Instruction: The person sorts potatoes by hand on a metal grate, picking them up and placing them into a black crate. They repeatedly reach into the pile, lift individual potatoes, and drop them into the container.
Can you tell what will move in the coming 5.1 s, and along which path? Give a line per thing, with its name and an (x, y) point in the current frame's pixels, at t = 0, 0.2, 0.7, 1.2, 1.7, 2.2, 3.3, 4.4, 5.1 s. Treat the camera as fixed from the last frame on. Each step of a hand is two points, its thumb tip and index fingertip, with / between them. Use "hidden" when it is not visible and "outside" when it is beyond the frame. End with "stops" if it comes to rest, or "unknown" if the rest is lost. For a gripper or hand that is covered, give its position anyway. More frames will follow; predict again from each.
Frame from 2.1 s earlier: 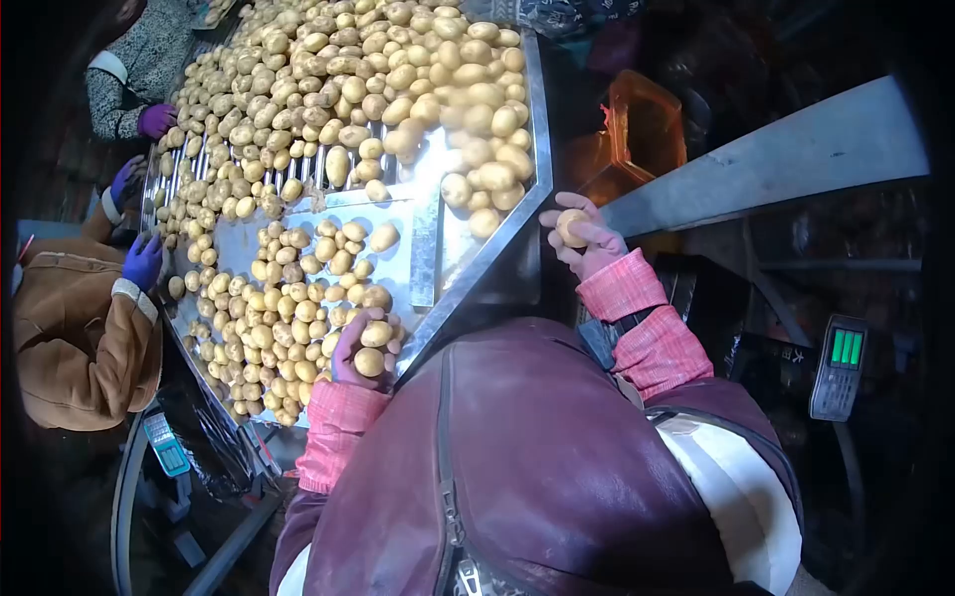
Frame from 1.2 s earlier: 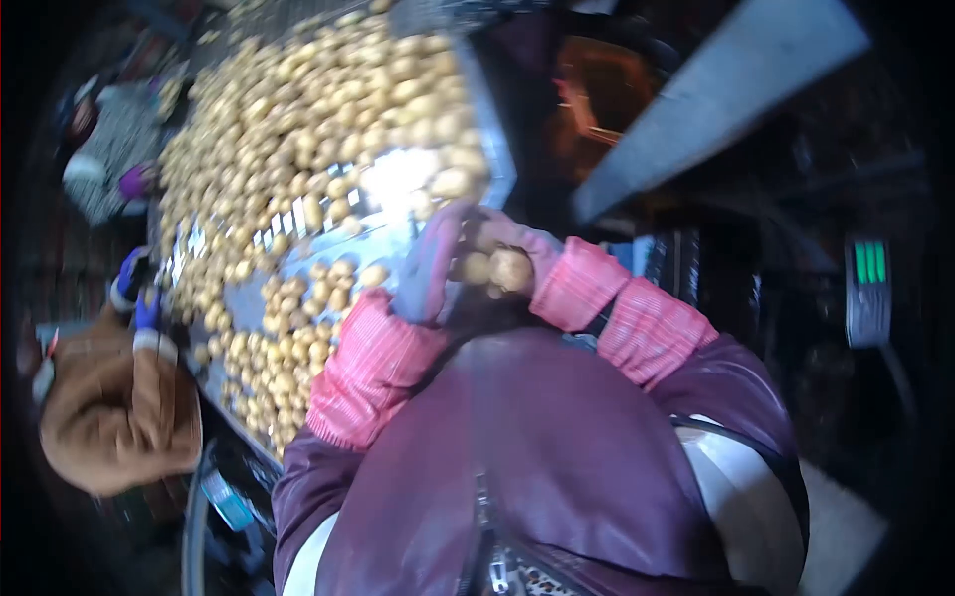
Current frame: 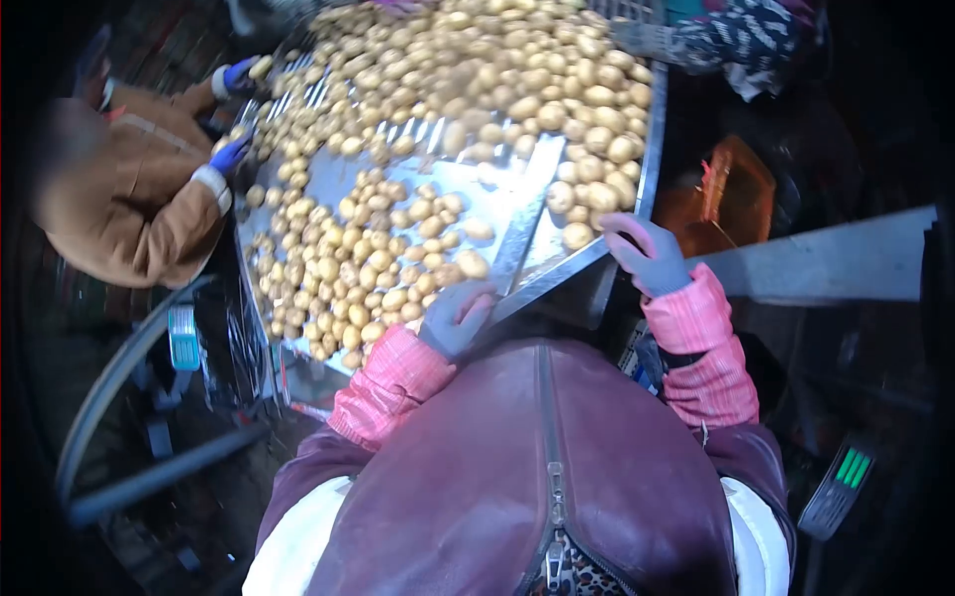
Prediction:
handful of yellow potatoes: hidden hidden hidden (391, 285) (388, 283) (370, 282) (367, 287) (354, 284) (358, 294)
left hand: (484, 305)/(489, 290) (447, 321)/(448, 306) (401, 309)/(409, 301) (370, 265)/(400, 256) (381, 259)/(400, 245) (347, 258)/(389, 243) (332, 278)/(366, 250) (358, 263)/(365, 253) (344, 268)/(364, 248)
right hand: (610, 241)/(603, 222) (498, 229)/(493, 202) (468, 289)/(465, 255) (413, 217)/(404, 186) (446, 154)/(436, 131) (420, 177)/(400, 156) (402, 115)/(390, 102) (392, 126)/(381, 121) (360, 171)/(358, 165)

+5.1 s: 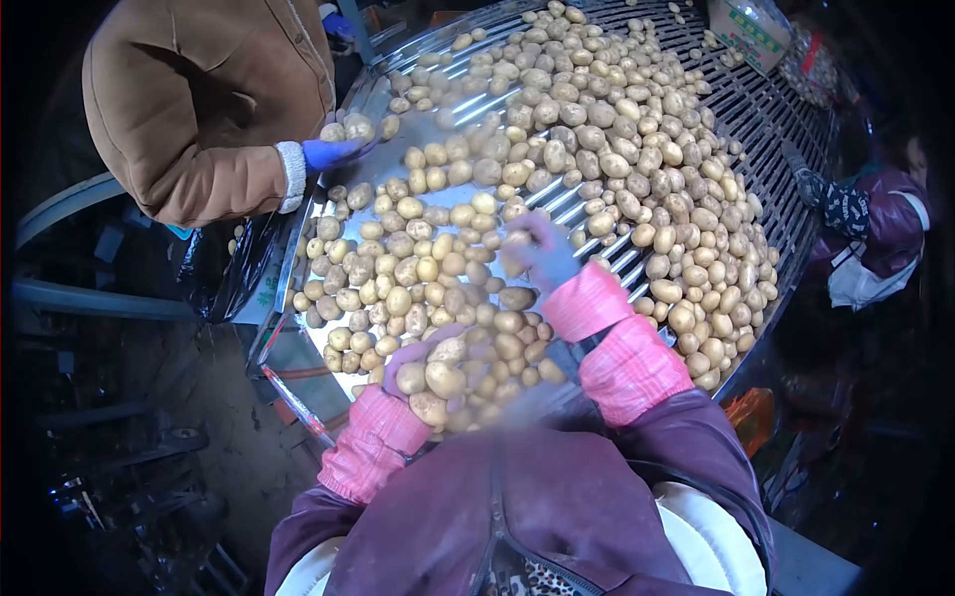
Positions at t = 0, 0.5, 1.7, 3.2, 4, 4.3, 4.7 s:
handful of yellow potatoes: (434, 380) (437, 379) (456, 395) outside hidden hidden hidden
left hand: (439, 350)/(463, 331) (446, 353)/(478, 331) (442, 347)/(487, 345) (664, 591)/(651, 589) (562, 475)/(563, 449) (471, 419)/(459, 372) (419, 374)/(416, 341)
right hand: (508, 247)/(506, 233) (548, 184)/(534, 159) (561, 341)/(528, 337) outside/(611, 590) (606, 444)/(611, 433) (559, 419)/(572, 393) (564, 415)/(575, 393)

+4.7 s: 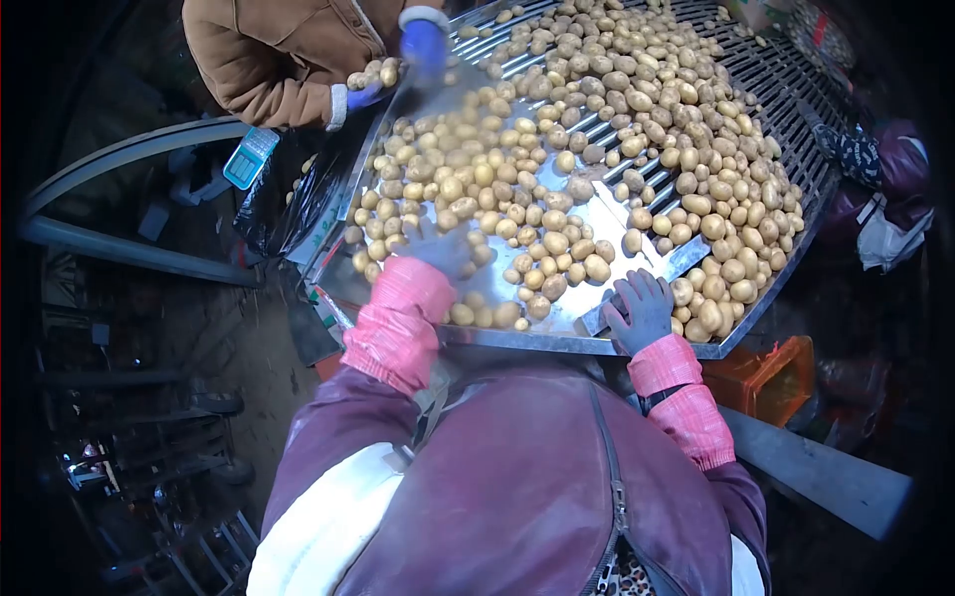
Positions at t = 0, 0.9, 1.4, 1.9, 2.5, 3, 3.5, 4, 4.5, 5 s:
few yellow potatoes: hidden hidden hidden hidden hidden hidden hidden hidden (482, 167) (517, 205)
left hand: (472, 259)/(471, 233) (456, 197)/(449, 180) (506, 253)/(508, 217) (453, 274)/(441, 237) (491, 298)/(481, 262) (493, 296)/(474, 256) (491, 290)/(472, 256) (491, 288)/(470, 256) (424, 195)/(412, 180) (421, 152)/(400, 138)
right hand: (609, 309)/(619, 285) (614, 308)/(620, 284) (615, 307)/(619, 284) (615, 309)/(618, 286) (530, 240)/(529, 206) (470, 184)/(463, 154) (476, 247)/(457, 228) (441, 195)/(432, 180) (486, 157)/(479, 165) (511, 197)/(497, 189)

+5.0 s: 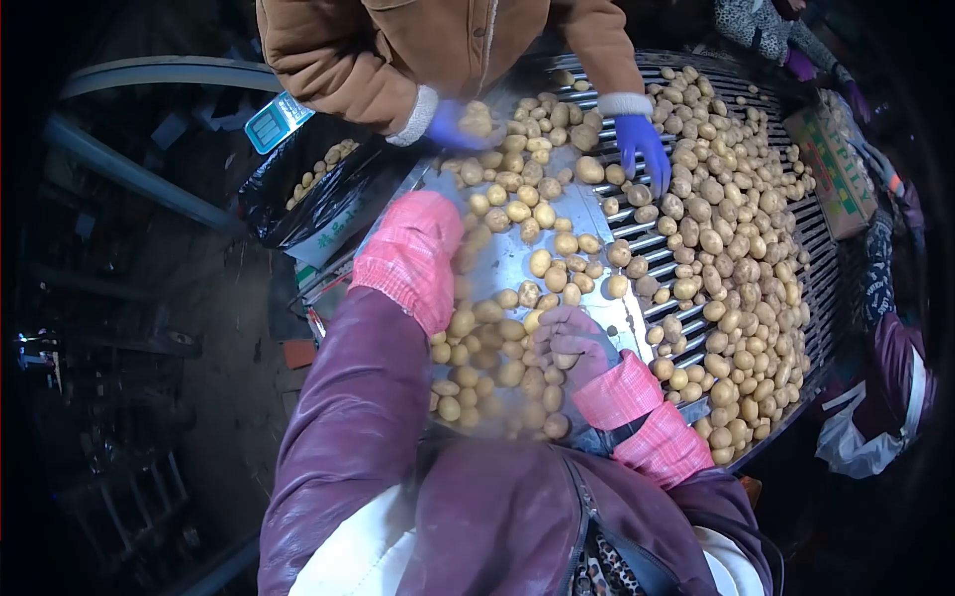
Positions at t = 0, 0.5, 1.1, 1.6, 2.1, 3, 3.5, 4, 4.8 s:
few yellow potatoes: (563, 352) (572, 370) (631, 464) outside hidden hidden hidden hidden hidden
oval yellow potato: hidden (482, 261) (609, 453) outside hidden hidden hidden hidden hidden
left hand: (469, 209)/(450, 181) (493, 283)/(489, 240) (583, 430)/(603, 403) (540, 468)/(582, 456) (550, 489)/(584, 467) (500, 436)/(516, 410) (460, 342)/(459, 304) (461, 427)/(472, 402) (468, 448)/(479, 431)
right hand: (560, 343)/(547, 322) (579, 330)/(560, 319) (676, 443)/(634, 428) outside (634, 591)/(643, 582) (663, 404)/(677, 357) (562, 387)/(558, 353) (550, 337)/(540, 309) (554, 405)/(550, 389)

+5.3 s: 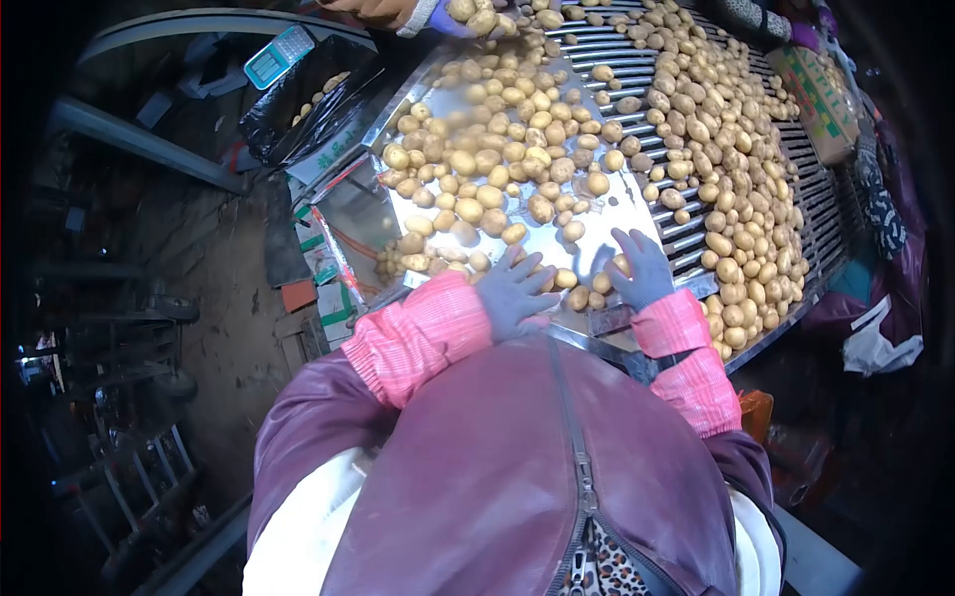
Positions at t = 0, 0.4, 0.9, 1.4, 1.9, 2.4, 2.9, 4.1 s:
pale yellow potato: hidden hidden (479, 199) (510, 184) (450, 215) hidden hidden hidden
left hand: (538, 322)/(552, 297) (502, 257)/(503, 234) (495, 195)/(494, 194) (483, 149)/(525, 159) (474, 188)/(478, 183) (527, 234)/(530, 199) (543, 251)/(548, 210) (554, 164)/(579, 171)
right hand: (611, 265)/(617, 232) (576, 288)/(567, 251) (617, 182)/(621, 160) (577, 170)/(580, 136) (640, 173)/(653, 141) (629, 192)/(642, 162) (715, 151)/(723, 152) (609, 126)/(611, 117)

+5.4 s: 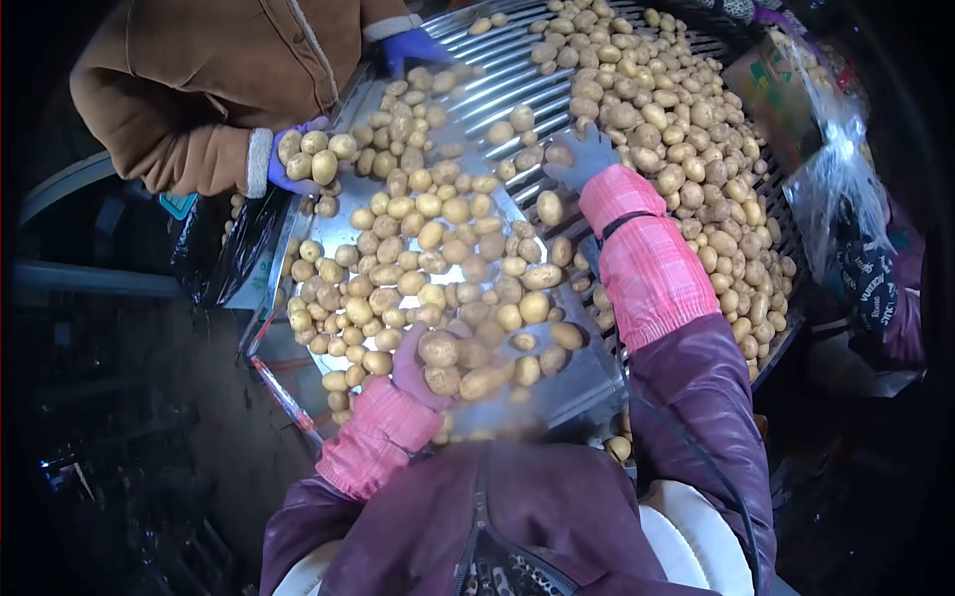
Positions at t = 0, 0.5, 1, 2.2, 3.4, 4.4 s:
handful of brownish potatoes: (455, 365) (437, 388) (427, 407) (619, 539) hidden hidden
left hand: (420, 326)/(460, 328) (393, 347)/(448, 352) (380, 369)/(426, 371) (628, 497)/(637, 503) (643, 580)/(639, 575) (426, 435)/(426, 424)
right hand: (549, 169)/(553, 133) (532, 207)/(541, 190) (512, 275)/(518, 236) (641, 567)/(645, 536) (620, 590)/(622, 584) (569, 407)/(580, 383)

